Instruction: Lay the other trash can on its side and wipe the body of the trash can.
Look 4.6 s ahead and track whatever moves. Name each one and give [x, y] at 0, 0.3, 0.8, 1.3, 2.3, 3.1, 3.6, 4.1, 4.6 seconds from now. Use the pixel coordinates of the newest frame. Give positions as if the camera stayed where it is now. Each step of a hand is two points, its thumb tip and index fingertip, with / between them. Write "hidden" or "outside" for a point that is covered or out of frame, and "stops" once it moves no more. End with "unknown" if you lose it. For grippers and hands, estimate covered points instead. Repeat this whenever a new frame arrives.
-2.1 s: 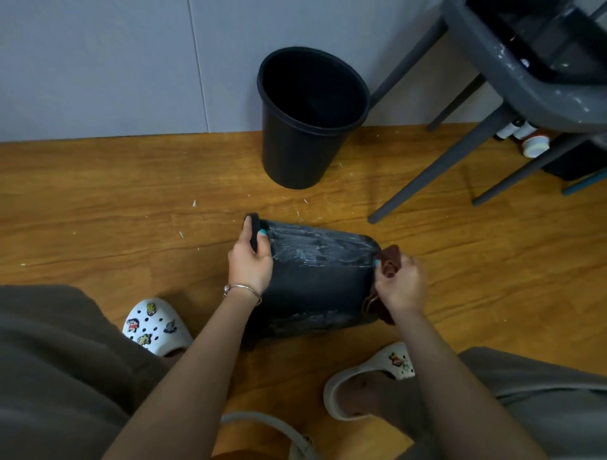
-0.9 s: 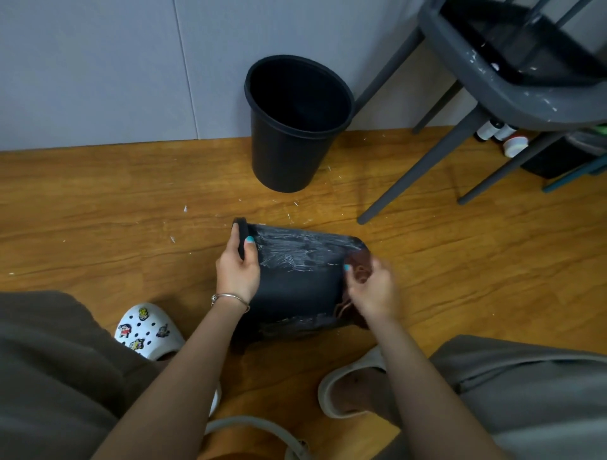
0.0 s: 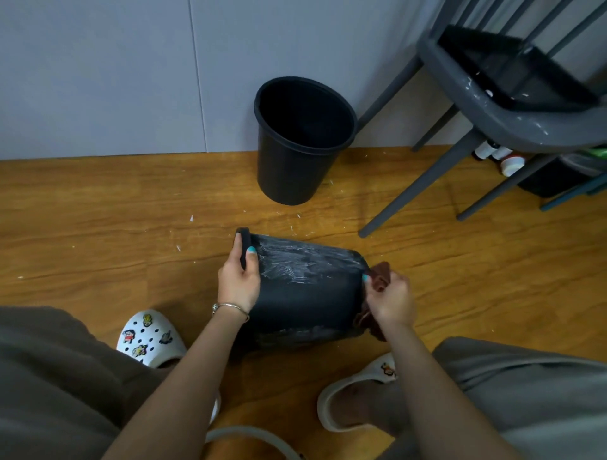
brown cloth: [377, 288] [333, 289] [336, 287] [353, 285] [331, 285] [332, 286] [334, 280] [310, 287] [274, 299]
right hand: [367, 274]/[379, 280] [324, 284]/[338, 276] [330, 291]/[334, 271] [343, 280]/[357, 271] [325, 287]/[332, 272] [325, 287]/[331, 273] [329, 273]/[338, 259] [301, 283]/[312, 271] [261, 298]/[269, 277]

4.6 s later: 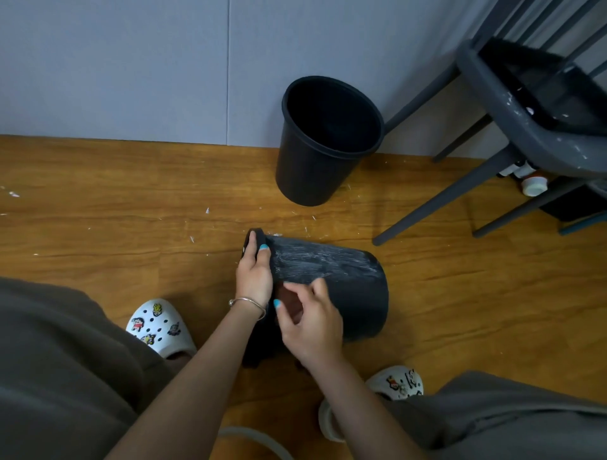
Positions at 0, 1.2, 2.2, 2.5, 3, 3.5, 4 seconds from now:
brown cloth: [290, 303] [281, 253] [278, 249] [289, 292] [292, 301] [312, 290] [342, 292]
left hand: [265, 247]/[253, 230] [261, 246]/[250, 228] [262, 257]/[253, 237] [261, 255]/[252, 234] [264, 260]/[255, 240] [268, 251]/[252, 231] [273, 254]/[258, 233]
right hand: [278, 301]/[286, 280] [273, 249]/[280, 236] [270, 245]/[275, 237] [275, 292]/[276, 274] [276, 301]/[283, 278] [300, 286]/[305, 276] [332, 285]/[339, 278]

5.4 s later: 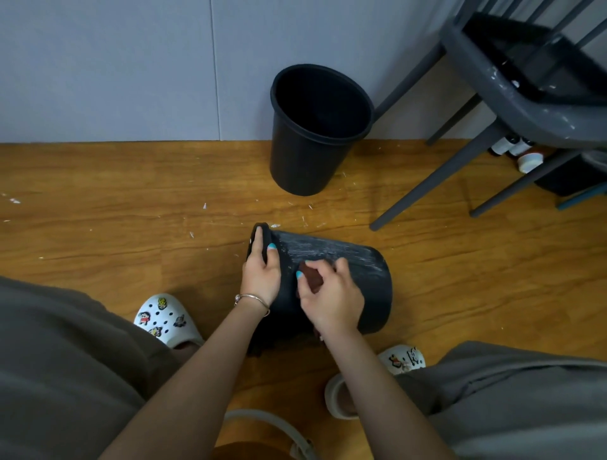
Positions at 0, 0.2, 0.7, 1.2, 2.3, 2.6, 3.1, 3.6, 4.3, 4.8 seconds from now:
black trash can with white smears: [317, 286] [307, 277] [300, 275] stops
brown cloth: [310, 279] [305, 270] [297, 278] [340, 262] [338, 279] [351, 280] [340, 285] [361, 277] [363, 266] [369, 252]
left hand: [270, 245]/[256, 225] [262, 235]/[248, 215] [254, 215]/[238, 207] [244, 224]/[241, 208] [244, 224]/[241, 207] [245, 224]/[243, 208] [244, 224]/[242, 208] [244, 222]/[242, 207] [245, 220]/[243, 205] [244, 225]/[242, 209]
right hand: [302, 274]/[311, 261] [295, 263]/[304, 250] [288, 275]/[294, 255] [333, 254]/[342, 245] [332, 256]/[341, 252] [352, 254]/[358, 256] [335, 266]/[341, 260] [355, 258]/[362, 255] [357, 241]/[363, 239] [364, 232]/[370, 233]

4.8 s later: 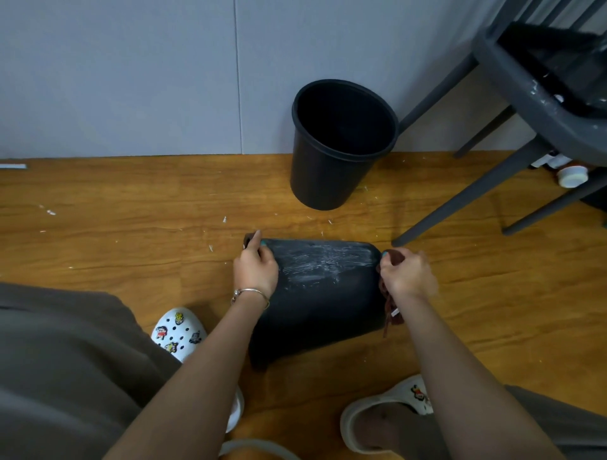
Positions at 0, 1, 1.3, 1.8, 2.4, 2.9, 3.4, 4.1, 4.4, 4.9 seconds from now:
brown cloth: [391, 275] [397, 277] [402, 287] [367, 274] [385, 275] [377, 277] [361, 284] [328, 285] [336, 281] [389, 270]
right hand: [386, 253]/[393, 254] [391, 259]/[393, 253] [398, 273]/[400, 262] [375, 254]/[387, 244] [375, 280]/[394, 265] [369, 282]/[387, 262] [354, 285]/[363, 267] [323, 278]/[332, 263] [344, 272]/[354, 264] [376, 280]/[401, 258]

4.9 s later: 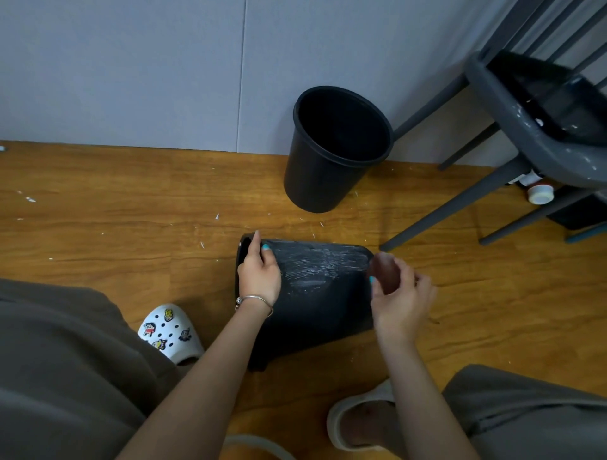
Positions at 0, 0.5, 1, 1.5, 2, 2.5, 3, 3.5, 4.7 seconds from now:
brown cloth: [383, 272] [338, 284] [344, 285] [287, 297] [332, 290] [306, 300] [284, 273] [284, 275] [295, 278]
left hand: [264, 247]/[255, 229] [263, 250]/[256, 230] [264, 252]/[259, 233] [259, 251]/[256, 232] [264, 248]/[259, 231] [265, 251]/[259, 231] [264, 258]/[250, 238] [262, 263]/[245, 243] [266, 274]/[246, 251]
right hand: [371, 281]/[394, 261] [331, 288]/[341, 269] [339, 280]/[350, 270] [279, 298]/[287, 282] [324, 287]/[334, 273] [297, 302]/[308, 284] [275, 267]/[278, 254] [275, 269]/[279, 258] [291, 275]/[300, 261]

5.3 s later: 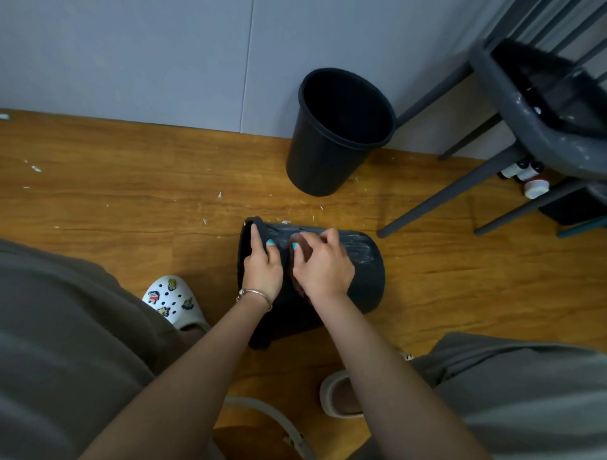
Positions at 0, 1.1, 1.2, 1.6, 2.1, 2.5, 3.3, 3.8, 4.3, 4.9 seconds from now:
brown cloth: [301, 250] [306, 269] [298, 275] [306, 276] [343, 275] [344, 276] [361, 283] [344, 280] [361, 281] [347, 274]
left hand: [270, 242]/[250, 222] [280, 223]/[273, 213] [274, 226]/[271, 213] [270, 226]/[267, 211] [273, 225]/[269, 210] [273, 227]/[271, 211] stops
right hand: [297, 246]/[306, 233] [297, 269]/[304, 253] [289, 277]/[294, 260] [300, 279]/[305, 261] [334, 272]/[343, 258] [338, 273]/[346, 261] [357, 281]/[364, 273] [337, 278]/[348, 267] [354, 283]/[359, 269] [342, 272]/[349, 262]

